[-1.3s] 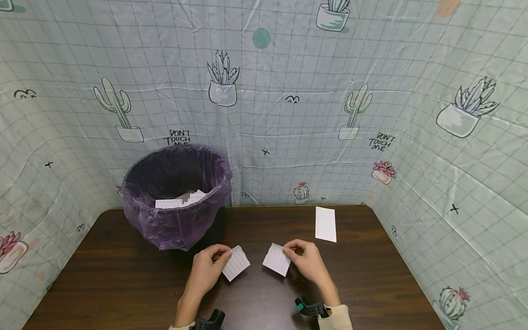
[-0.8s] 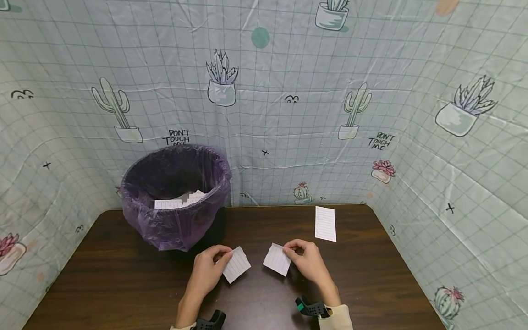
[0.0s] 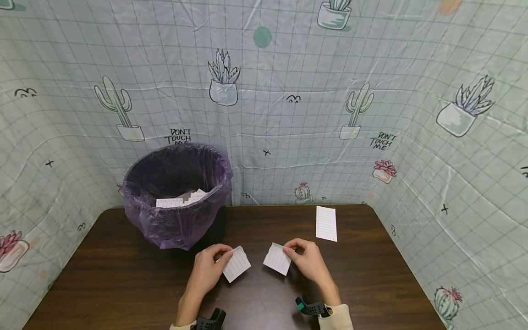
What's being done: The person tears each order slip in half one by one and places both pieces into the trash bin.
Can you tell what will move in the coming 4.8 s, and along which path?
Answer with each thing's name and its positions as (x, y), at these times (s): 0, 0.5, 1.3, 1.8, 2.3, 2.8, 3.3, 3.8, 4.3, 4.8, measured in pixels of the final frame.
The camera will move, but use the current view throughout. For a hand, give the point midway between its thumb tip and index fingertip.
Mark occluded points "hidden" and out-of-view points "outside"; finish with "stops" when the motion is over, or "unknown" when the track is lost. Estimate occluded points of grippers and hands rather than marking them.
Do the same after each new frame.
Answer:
torn half of white order slip: (236, 264) (236, 264) (235, 264) (235, 265) (234, 262) (226, 255) (212, 244) (203, 229) (192, 207) (181, 197)
torn half of white order slip: (277, 258) (277, 259) (275, 259) (277, 258) (276, 255) (278, 248) (274, 241) (266, 230) (256, 219) (250, 205)
left hand: (235, 249) (235, 249) (235, 250) (235, 250) (234, 249) (226, 245) (212, 234) (204, 220) (193, 202) (182, 189)
right hand: (286, 247) (285, 247) (284, 247) (285, 246) (285, 243) (288, 237) (283, 229) (274, 219) (264, 208) (257, 194)

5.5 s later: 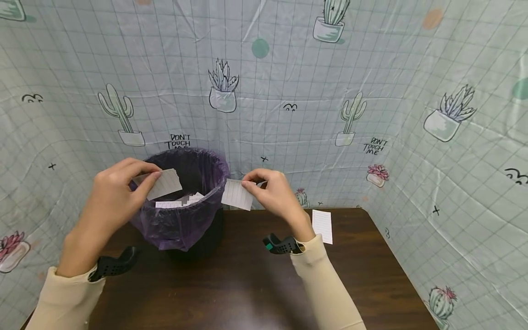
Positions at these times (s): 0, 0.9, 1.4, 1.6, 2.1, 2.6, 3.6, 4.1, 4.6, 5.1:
torn half of white order slip: (165, 183) (164, 183) (167, 199) hidden hidden hidden hidden hidden hidden hidden
torn half of white order slip: (238, 194) (220, 184) (217, 184) (216, 183) (212, 181) (209, 176) (202, 169) (203, 165) hidden hidden
left hand: (164, 173) (164, 173) (165, 174) (165, 174) (167, 181) (162, 189) (180, 224) (183, 236) (207, 243) (228, 246)
right hand: (245, 183) (227, 173) (224, 172) (222, 172) (219, 169) (214, 165) (207, 158) (206, 155) (220, 159) (273, 178)

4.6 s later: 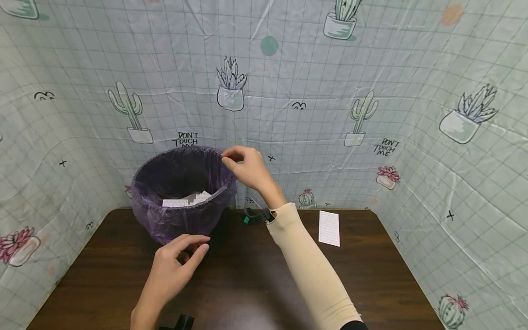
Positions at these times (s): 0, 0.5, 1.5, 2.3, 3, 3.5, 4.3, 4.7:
white lined order slip: (329, 228) (329, 228) (328, 228) (326, 227) (310, 239) (307, 240) (282, 249) (267, 260)
left hand: (212, 242) (233, 246) (251, 250) stops
right hand: (226, 158) (280, 177) (340, 223) (331, 228) (318, 236) (316, 240) (293, 243) (277, 250)

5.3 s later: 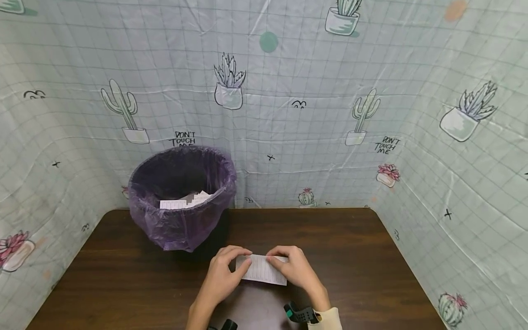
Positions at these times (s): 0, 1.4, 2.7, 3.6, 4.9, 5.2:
right hand: (268, 256) (258, 259) (256, 263) (269, 255) stops

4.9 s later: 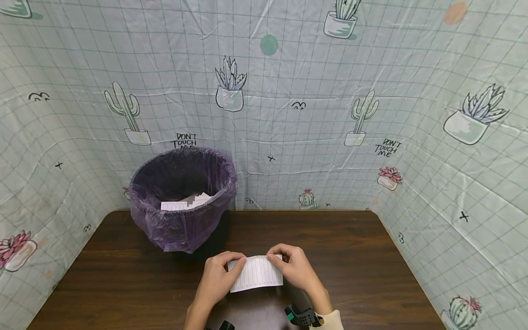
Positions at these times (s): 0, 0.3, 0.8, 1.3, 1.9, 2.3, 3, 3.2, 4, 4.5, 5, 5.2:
white lined order slip: (257, 272) (256, 272) (256, 272) (256, 272) (259, 267) (270, 261) (272, 258) (272, 258) (280, 261) stops
torn half of white order slip: hidden hidden hidden hidden (245, 270) (244, 264) (242, 261) (242, 261) (238, 260) (240, 262) stops
left hand: (249, 257) (249, 257) (249, 257) (248, 257) (246, 255) (243, 253) (239, 251) (239, 251) (233, 248) (236, 251) (238, 253) (240, 254)
right hand: (270, 255) (269, 255) (269, 255) (269, 254) (273, 252) (275, 252) (278, 251) (278, 251) (284, 248) stops

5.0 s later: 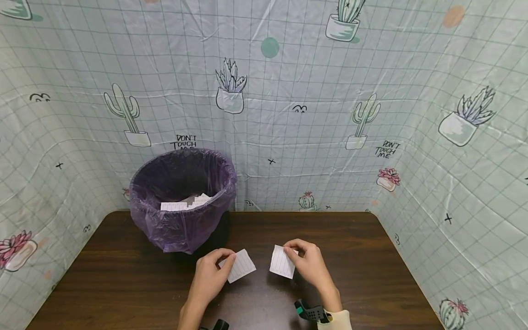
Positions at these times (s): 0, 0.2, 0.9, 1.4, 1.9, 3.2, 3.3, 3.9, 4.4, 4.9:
white lined order slip: (283, 262) (283, 261) (280, 261) (280, 261) (280, 260) (284, 261) (284, 261) (286, 261) (283, 260) (272, 248)
torn half of white order slip: (240, 266) (240, 267) (243, 263) (242, 259) (238, 246) (173, 187) (174, 187) (174, 190) hidden hidden
left hand: (238, 254) (239, 255) (242, 253) (240, 249) (235, 235) (167, 177) (168, 177) (169, 181) (169, 182) (164, 198)
right hand: (285, 247) (286, 247) (283, 248) (283, 248) (283, 248) (286, 248) (287, 248) (288, 248) (285, 247) (274, 234)

